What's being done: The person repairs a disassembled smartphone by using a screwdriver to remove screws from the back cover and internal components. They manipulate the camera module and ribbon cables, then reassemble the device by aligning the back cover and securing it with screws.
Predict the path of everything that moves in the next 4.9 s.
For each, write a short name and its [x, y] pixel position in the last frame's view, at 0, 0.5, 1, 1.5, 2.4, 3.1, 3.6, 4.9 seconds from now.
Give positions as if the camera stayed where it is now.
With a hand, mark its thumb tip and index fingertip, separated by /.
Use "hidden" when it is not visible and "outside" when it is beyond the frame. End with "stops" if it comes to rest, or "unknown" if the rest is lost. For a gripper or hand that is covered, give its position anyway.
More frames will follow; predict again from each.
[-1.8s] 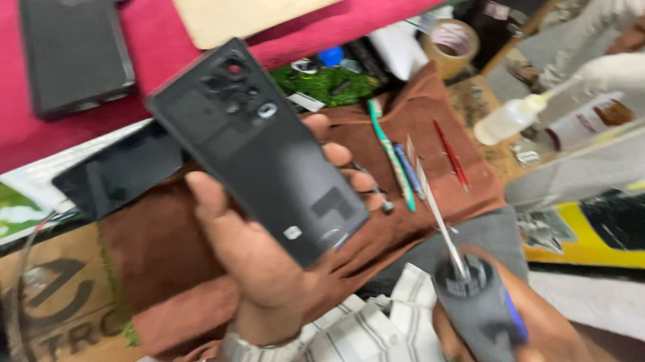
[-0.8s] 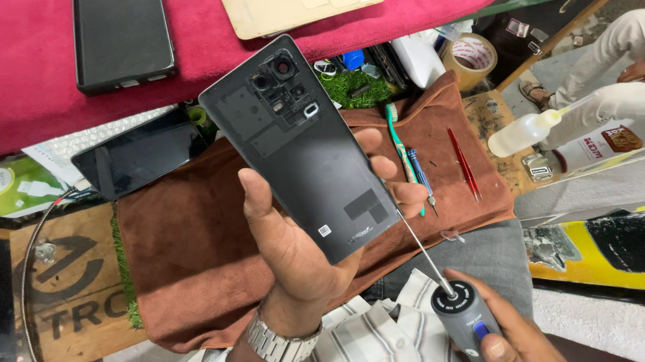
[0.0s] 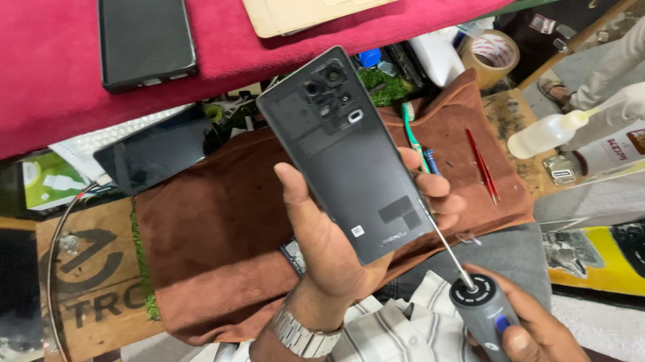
black phone back cover: [346, 153] [345, 154] [315, 162] [314, 161] [333, 165] [349, 171] [361, 169] [250, 204]
grey electric screwdriver with blue button: [481, 305] [474, 295] [439, 313] [436, 311] [435, 305] [427, 298] [429, 284] [482, 275]
opened smartphone with exposed internals: [296, 255] [296, 255] [296, 255] [296, 255] [296, 255] [296, 255] [296, 255] [347, 239]
left hand: [272, 166]/[404, 166] [289, 156]/[404, 169] [253, 179]/[385, 174] [262, 180]/[385, 177] [279, 182]/[398, 185] [294, 184]/[402, 176] [296, 181]/[407, 175] [351, 255]/[340, 209]
right hand: [514, 321]/[474, 277] [506, 313]/[473, 277] [455, 334]/[442, 283] [456, 332]/[437, 282] [455, 324]/[439, 278] [450, 317]/[435, 274] [441, 294]/[438, 256] [513, 288]/[471, 275]

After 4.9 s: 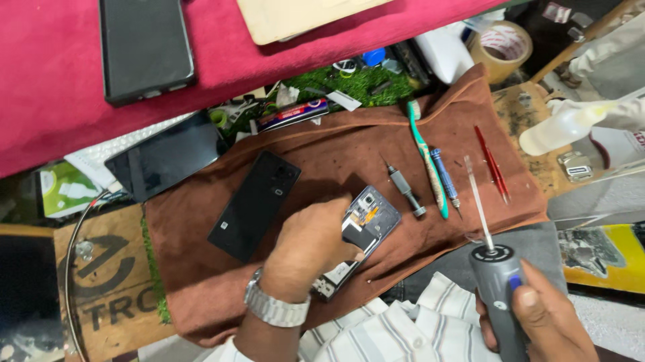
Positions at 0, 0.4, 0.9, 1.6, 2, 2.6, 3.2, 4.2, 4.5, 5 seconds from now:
grey electric screwdriver with blue button: [498, 277] [497, 310] [487, 319] [493, 322] [490, 320] [485, 314] [481, 304] [486, 312] [482, 313] [477, 311]
opened smartphone with exposed internals: [355, 239] [380, 262] [390, 286] [381, 287] [385, 288] [389, 293] [380, 286] [381, 282] [382, 288] [376, 294]
left hand: [360, 255]/[349, 209] [373, 270]/[407, 205] [370, 301]/[445, 232] [351, 302]/[431, 236] [361, 302]/[436, 238] [375, 309]/[439, 254] [364, 300]/[432, 252] [368, 287]/[433, 228] [369, 297]/[429, 243] [366, 303]/[425, 252]
right hand: [530, 290]/[487, 276] [520, 335]/[500, 287] [507, 342]/[495, 293] [511, 344]/[501, 300] [506, 347]/[497, 299] [503, 338]/[493, 294] [496, 328]/[484, 285] [500, 335]/[488, 290] [492, 328]/[481, 289] [491, 324]/[481, 287]

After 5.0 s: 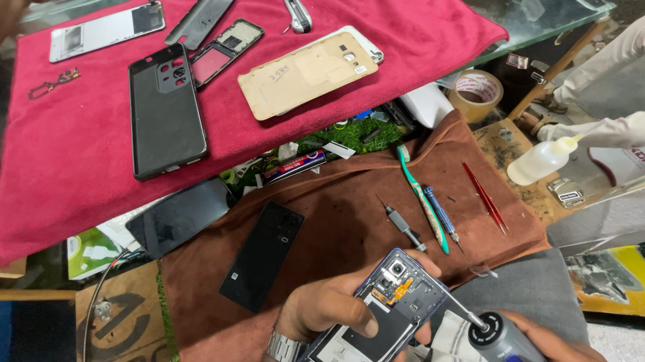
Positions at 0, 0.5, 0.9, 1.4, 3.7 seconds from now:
grey electric screwdriver with blue button: [496, 337] [492, 333] [512, 336] [505, 349] hidden
opened smartphone with exposed internals: [376, 321] [374, 321] [372, 313] [362, 305] [392, 294]
left hand: [368, 331]/[422, 278] [367, 328]/[422, 279] [360, 316]/[421, 272] [352, 305]/[413, 255] [385, 292]/[408, 278]
right hand: [512, 350]/[496, 310] [506, 350]/[494, 306] [525, 346]/[505, 305] outside/[500, 317] unknown

